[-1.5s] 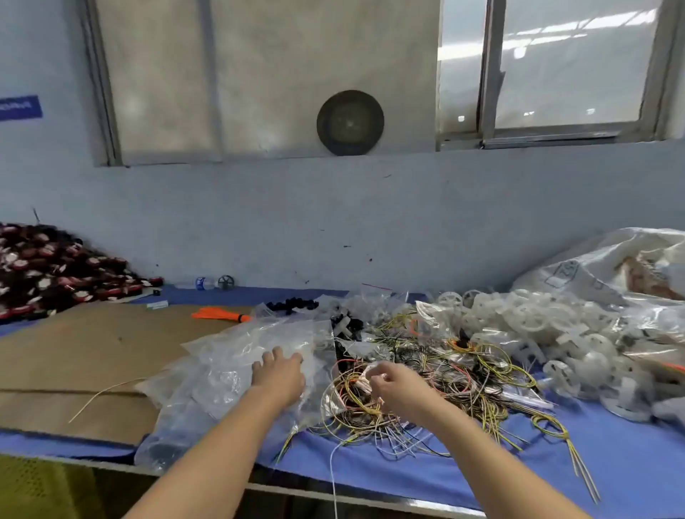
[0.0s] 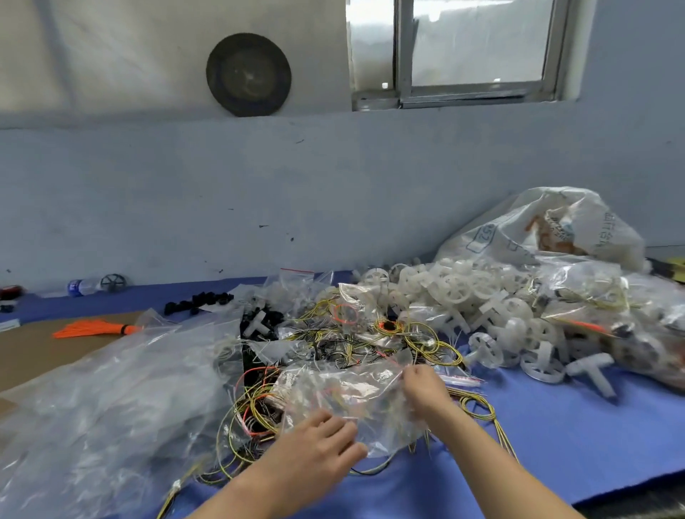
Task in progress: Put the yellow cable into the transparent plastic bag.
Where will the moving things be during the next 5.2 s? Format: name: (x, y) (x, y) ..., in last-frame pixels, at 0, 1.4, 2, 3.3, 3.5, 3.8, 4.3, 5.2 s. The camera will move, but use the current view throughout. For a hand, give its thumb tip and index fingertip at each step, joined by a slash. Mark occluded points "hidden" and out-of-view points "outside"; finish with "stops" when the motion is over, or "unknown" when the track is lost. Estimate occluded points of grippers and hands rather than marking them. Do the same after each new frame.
transparent zip plastic bag: (348, 405) (368, 405) (358, 409) (449, 393) (451, 391) (454, 389) (447, 393) (447, 393)
coiled yellow cable: hidden hidden hidden (353, 393) (353, 393) (353, 393) (345, 388) (381, 327)
left hand: (347, 456)/(355, 457) (362, 427)/(366, 409) (264, 368)/(269, 373) (332, 429)/(336, 411) (330, 417)/(327, 406) (317, 406)/(332, 385) (325, 417)/(343, 413) (326, 349)/(336, 338)
right hand: (411, 372)/(403, 388) (428, 378)/(439, 400) (330, 404)/(318, 389) (394, 385)/(390, 391) (394, 391)/(388, 399) (385, 384)/(377, 392) (344, 394)/(354, 403) (396, 315)/(384, 321)

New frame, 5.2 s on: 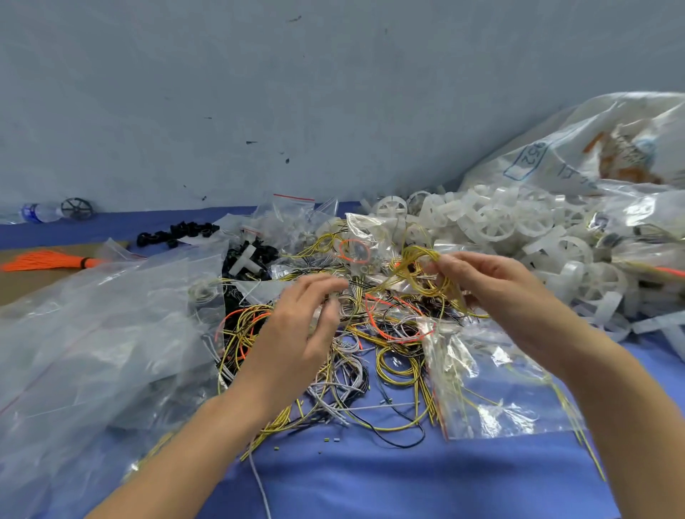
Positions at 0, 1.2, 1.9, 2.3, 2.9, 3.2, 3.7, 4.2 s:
transparent zip plastic bag: (524, 380) (524, 380) (547, 378) (561, 377) (462, 371) (460, 363) (489, 362) (502, 357)
coiled yellow cable: (420, 272) (350, 286) (374, 327) (377, 323) (354, 259) (392, 300) (363, 312) (357, 327)
left hand: (335, 299)/(349, 284) (316, 290)/(325, 277) (341, 325)/(348, 348) (335, 322)/(356, 340) (332, 303)/(346, 316) (359, 326)/(368, 345) (321, 328)/(327, 351) (311, 334)/(313, 359)
right hand: (443, 254)/(420, 262) (380, 274)/(380, 244) (430, 351)/(443, 339) (450, 359)/(466, 358) (386, 349)/(384, 350) (383, 339)/(377, 346) (413, 321)/(408, 320) (428, 314)/(421, 311)

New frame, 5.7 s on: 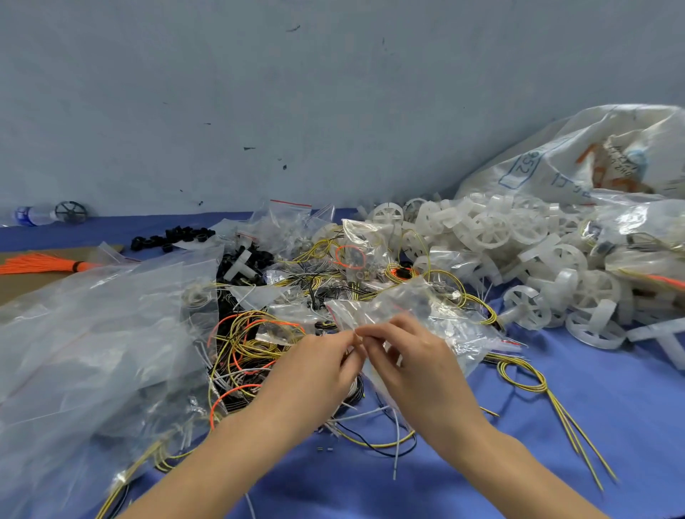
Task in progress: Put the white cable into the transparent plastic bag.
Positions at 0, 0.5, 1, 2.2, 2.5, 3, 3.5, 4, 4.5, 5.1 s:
transparent zip plastic bag: (423, 337) (437, 359) (463, 386) (447, 405) (447, 405) (468, 405) stops
coiled yellow cable: hidden hidden (504, 397) (490, 414) stops
coiled white cable: (337, 387) (337, 387) (337, 387) (337, 387) (337, 387) (316, 384) (321, 377) (319, 337) (304, 322) (373, 268)
left hand: (363, 344)/(359, 360) (364, 366)/(368, 358) (380, 363)/(384, 347) (275, 360)/(275, 366) (296, 370)/(301, 368) (302, 368)/(295, 373) (305, 378)/(296, 394) (307, 334)/(300, 337) (284, 295)/(292, 298) (294, 420)/(283, 397)
right hand: (362, 340)/(355, 333) (365, 325)/(352, 315) (368, 334)/(352, 327) (355, 347)/(341, 345) (339, 386)/(315, 387) (367, 390)/(346, 401) (363, 386)/(343, 395) (339, 328)/(334, 321) (328, 314)/(324, 315) (385, 271)/(379, 277)

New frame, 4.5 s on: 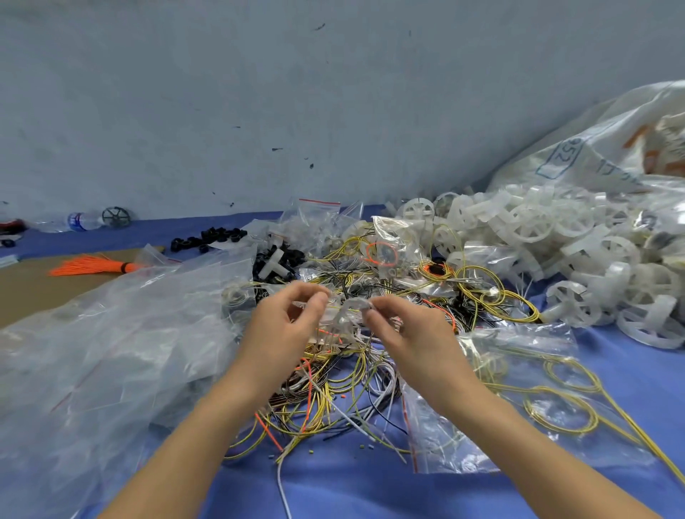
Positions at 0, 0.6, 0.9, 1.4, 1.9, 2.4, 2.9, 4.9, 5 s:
transparent zip plastic bag: (519, 407) (519, 407) (519, 407) (519, 407) (519, 407) (519, 407) (527, 415) (514, 398) (511, 395)
coiled white cable: (347, 319) (413, 264) (414, 269) (401, 286) (373, 305) (348, 325) (376, 377) (555, 391) (555, 391)
left hand: (323, 292)/(331, 296) (336, 415)/(323, 392) (308, 422)/(305, 422) (335, 362)/(329, 358) (353, 308)/(357, 287) (324, 310)/(330, 321) (357, 361)/(353, 380) (394, 312)/(399, 331) (384, 283)/(390, 297)
right hand: (367, 311)/(362, 312) (424, 268)/(417, 273) (424, 271)/(419, 278) (413, 286)/(406, 293) (386, 304)/(379, 310) (418, 327)/(394, 322) (414, 370)/(394, 377) (427, 338)/(397, 336) (425, 328)/(397, 319)

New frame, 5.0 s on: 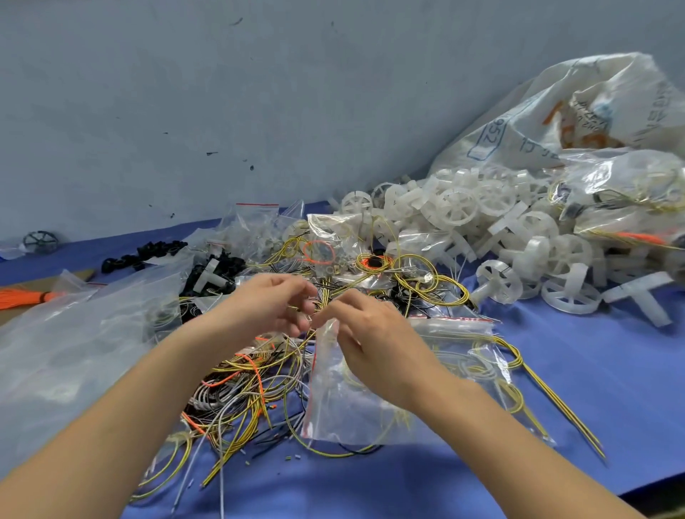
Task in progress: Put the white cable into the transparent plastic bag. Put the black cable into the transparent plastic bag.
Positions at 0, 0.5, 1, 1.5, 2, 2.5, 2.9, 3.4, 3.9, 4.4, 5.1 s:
transparent zip plastic bag: (423, 385) (417, 404) stops
coiled black cable: hidden (408, 302) (408, 302) (408, 302) (408, 302) (408, 302) (411, 304) (412, 308) (385, 257) (326, 259) (293, 288)
left hand: (305, 285)/(314, 298) (342, 278)/(348, 283) (422, 285)/(430, 277) (423, 301)/(424, 297) (341, 283)/(349, 278) (377, 283)/(384, 281) (402, 305)/(404, 299) (386, 316)/(383, 312) (355, 264)/(364, 262) (309, 278)/(326, 284) (306, 309)/(331, 318)
right hand: (343, 327)/(314, 322) (421, 287)/(407, 285) (471, 269)/(452, 260) (487, 261)/(464, 250) (438, 275)/(420, 269) (436, 299)/(412, 291) (468, 270)/(437, 261) (459, 281)/(438, 278) (391, 252)/(389, 219) (331, 253)/(317, 261) (307, 278)/(293, 289)

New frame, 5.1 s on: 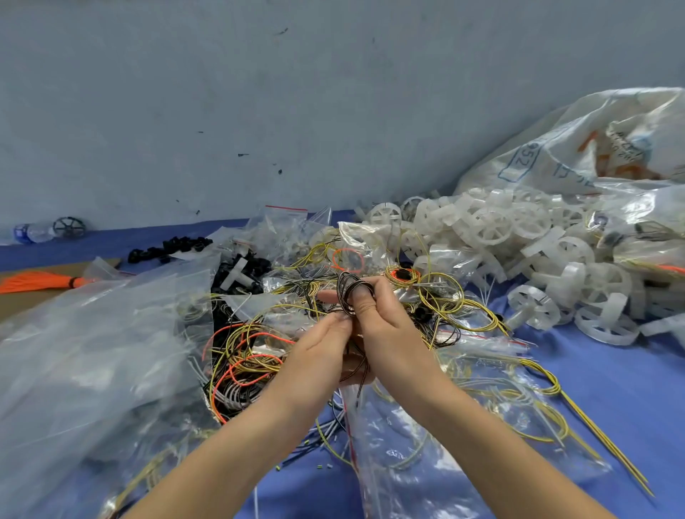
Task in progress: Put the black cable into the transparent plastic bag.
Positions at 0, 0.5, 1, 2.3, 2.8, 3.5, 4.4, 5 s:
transparent zip plastic bag: (460, 444) (460, 444) (460, 444) (470, 418) (470, 427) (445, 423) (441, 435) (444, 436)
coiled black cable: (354, 294) (350, 316) (325, 317) hidden hidden (468, 389) stops
left hand: (350, 316)/(374, 327) (350, 350)/(356, 362) (293, 353)/(288, 376) (383, 395)/(389, 389) unknown
right hand: (355, 285)/(340, 295) (353, 317)/(354, 335) (346, 327)/(344, 320) (379, 361)/(362, 372) (378, 361)/(362, 376) (361, 366)/(347, 382) (342, 407)/(323, 417) (333, 424)/(333, 434)

